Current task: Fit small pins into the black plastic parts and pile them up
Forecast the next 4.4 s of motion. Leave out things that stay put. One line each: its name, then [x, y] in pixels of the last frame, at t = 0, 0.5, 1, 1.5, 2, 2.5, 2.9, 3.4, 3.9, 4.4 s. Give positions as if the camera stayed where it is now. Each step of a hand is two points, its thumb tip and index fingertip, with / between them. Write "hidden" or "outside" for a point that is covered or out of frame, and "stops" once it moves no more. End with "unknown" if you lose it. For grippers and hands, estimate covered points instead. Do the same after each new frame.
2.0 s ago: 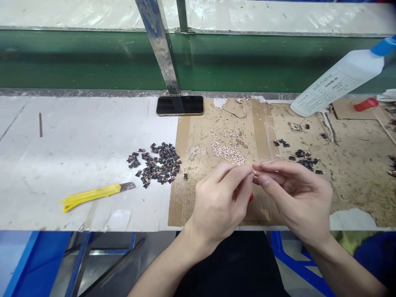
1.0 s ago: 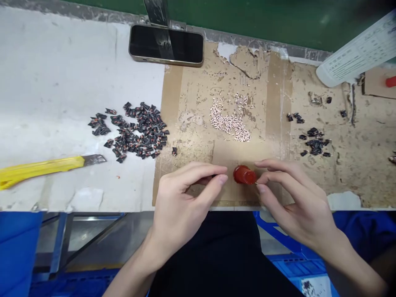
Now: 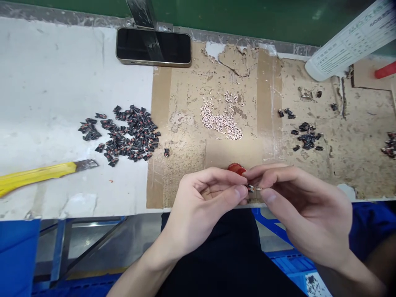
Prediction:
small black plastic part: [251, 188] [255, 192] [289, 161] [307, 144] hidden hidden hidden hidden hidden hidden
left hand: [255, 189]/[250, 185] [253, 194]/[256, 193] [269, 194]/[245, 183] [170, 153]/[176, 152] [168, 159]/[173, 161] [168, 165]/[168, 160] [204, 163]/[208, 157] [270, 165]/[280, 164] [260, 165]/[284, 167] [255, 179]/[273, 193]
right hand: [260, 189]/[263, 195] [258, 193]/[259, 199] [257, 196]/[257, 193] [311, 154]/[307, 148] [239, 128]/[233, 129] [239, 126]/[230, 133] [267, 121]/[269, 123] [280, 150]/[290, 152] [268, 172]/[286, 154] [270, 178]/[271, 188]

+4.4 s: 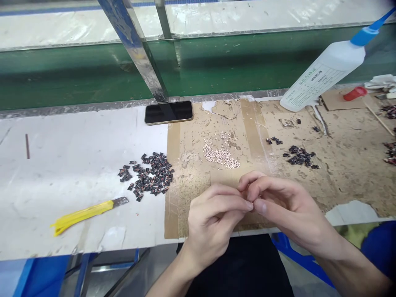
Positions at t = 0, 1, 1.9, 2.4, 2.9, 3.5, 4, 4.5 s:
small black plastic part: hidden hidden [244, 212] [246, 212] [270, 186] hidden hidden hidden
small metal pin: hidden [247, 204] [256, 213] hidden hidden hidden hidden hidden
left hand: [246, 204]/[255, 214] [202, 204]/[207, 197] [251, 216]/[246, 207] [258, 212]/[236, 219] [228, 193]/[227, 179] [170, 178]/[173, 179] unknown
right hand: [250, 202]/[251, 209] [253, 205]/[247, 203] [258, 216]/[255, 217] [259, 221]/[255, 213] [274, 191]/[271, 193] [271, 160]/[264, 158] unknown

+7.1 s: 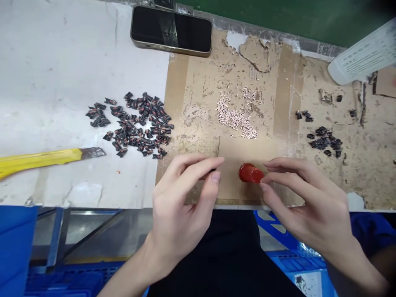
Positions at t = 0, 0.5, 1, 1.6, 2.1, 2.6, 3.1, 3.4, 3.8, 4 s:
small black plastic part: hidden [247, 182] [274, 200] [270, 199] [280, 196] [298, 176] [311, 160] [317, 153] stops
small metal pin: [260, 182] [282, 191] [299, 204] [288, 204] hidden hidden hidden hidden hidden hidden
small black plastic part: hidden hidden hidden hidden hidden hidden hidden hidden [167, 128] [205, 137]
left hand: [210, 174]/[222, 163] [240, 189]/[253, 177] [284, 201]/[291, 194] [282, 202]/[296, 199] [320, 200]/[283, 207] [356, 224]/[285, 186] [146, 121]/[152, 117] [147, 121]/[148, 119] [167, 132]/[165, 130] [207, 139]/[203, 126]
right hand: [267, 182]/[267, 183] [279, 190]/[282, 197] [291, 202]/[301, 210] [286, 205]/[293, 212] [294, 208]/[329, 212] unknown

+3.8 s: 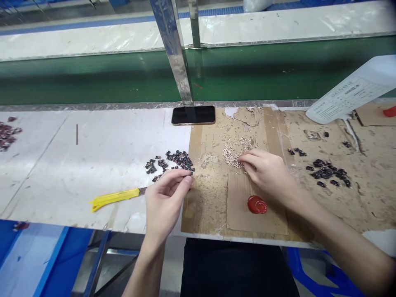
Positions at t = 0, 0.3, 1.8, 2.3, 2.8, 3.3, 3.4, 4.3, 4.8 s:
small black plastic part: [191, 174] [212, 180] hidden [231, 204] [236, 205] [267, 216] [267, 218] [271, 220] [307, 193]
small metal pin: hidden [252, 158] [276, 224] [267, 212] [267, 212] [275, 218] [274, 219] hidden hidden
left hand: [191, 177]/[190, 176] [214, 181]/[211, 173] [274, 222]/[277, 236] [237, 207]/[234, 205] [236, 209]/[238, 207] [265, 220]/[265, 214] [266, 221]/[267, 215] [284, 227]/[260, 222] [258, 211]/[259, 194]
right hand: [245, 161]/[238, 166] [254, 161]/[251, 160] [277, 223]/[277, 226] [272, 214]/[269, 214] [273, 213]/[270, 214] [277, 217]/[276, 220] [276, 218]/[276, 222] [276, 225]/[274, 222] unknown

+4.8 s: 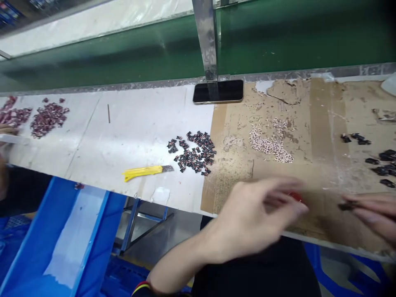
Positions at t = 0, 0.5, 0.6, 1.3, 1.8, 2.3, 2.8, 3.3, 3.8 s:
small black plastic part: [370, 191] outside hidden hidden hidden hidden hidden hidden hidden
small black plastic part: hidden hidden hidden hidden [234, 159] [256, 178] [281, 199] [312, 225] [266, 194]
small metal pin: hidden hidden hidden hidden hidden [308, 163] [313, 193] [316, 225] [299, 206]
left hand: [295, 204]/[298, 185] [205, 152]/[209, 153] [206, 151]/[209, 150] [211, 149]/[213, 152] [231, 163]/[241, 159] [280, 174]/[291, 174] [300, 194]/[310, 198] [310, 226]/[315, 226] [265, 199]/[272, 194]

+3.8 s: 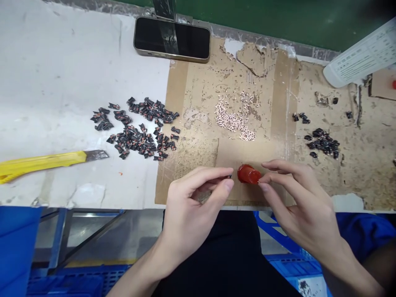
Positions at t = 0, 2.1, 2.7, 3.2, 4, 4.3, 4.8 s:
small black plastic part: [230, 177] [310, 155] hidden hidden hidden hidden hidden
small metal pin: hidden hidden hidden [256, 123] [277, 173] [269, 177] [260, 182]
left hand: [229, 181]/[237, 175] [184, 131]/[186, 123] [177, 127]/[182, 121] [211, 136]/[224, 132] [261, 171]/[276, 173] [263, 184]/[279, 191] [216, 173]/[225, 166]
right hand: [265, 184]/[263, 182] [308, 164]/[323, 152] [241, 124]/[234, 125] [257, 125]/[258, 121] [272, 174]/[284, 167] [272, 183]/[275, 187] [266, 185]/[264, 184]

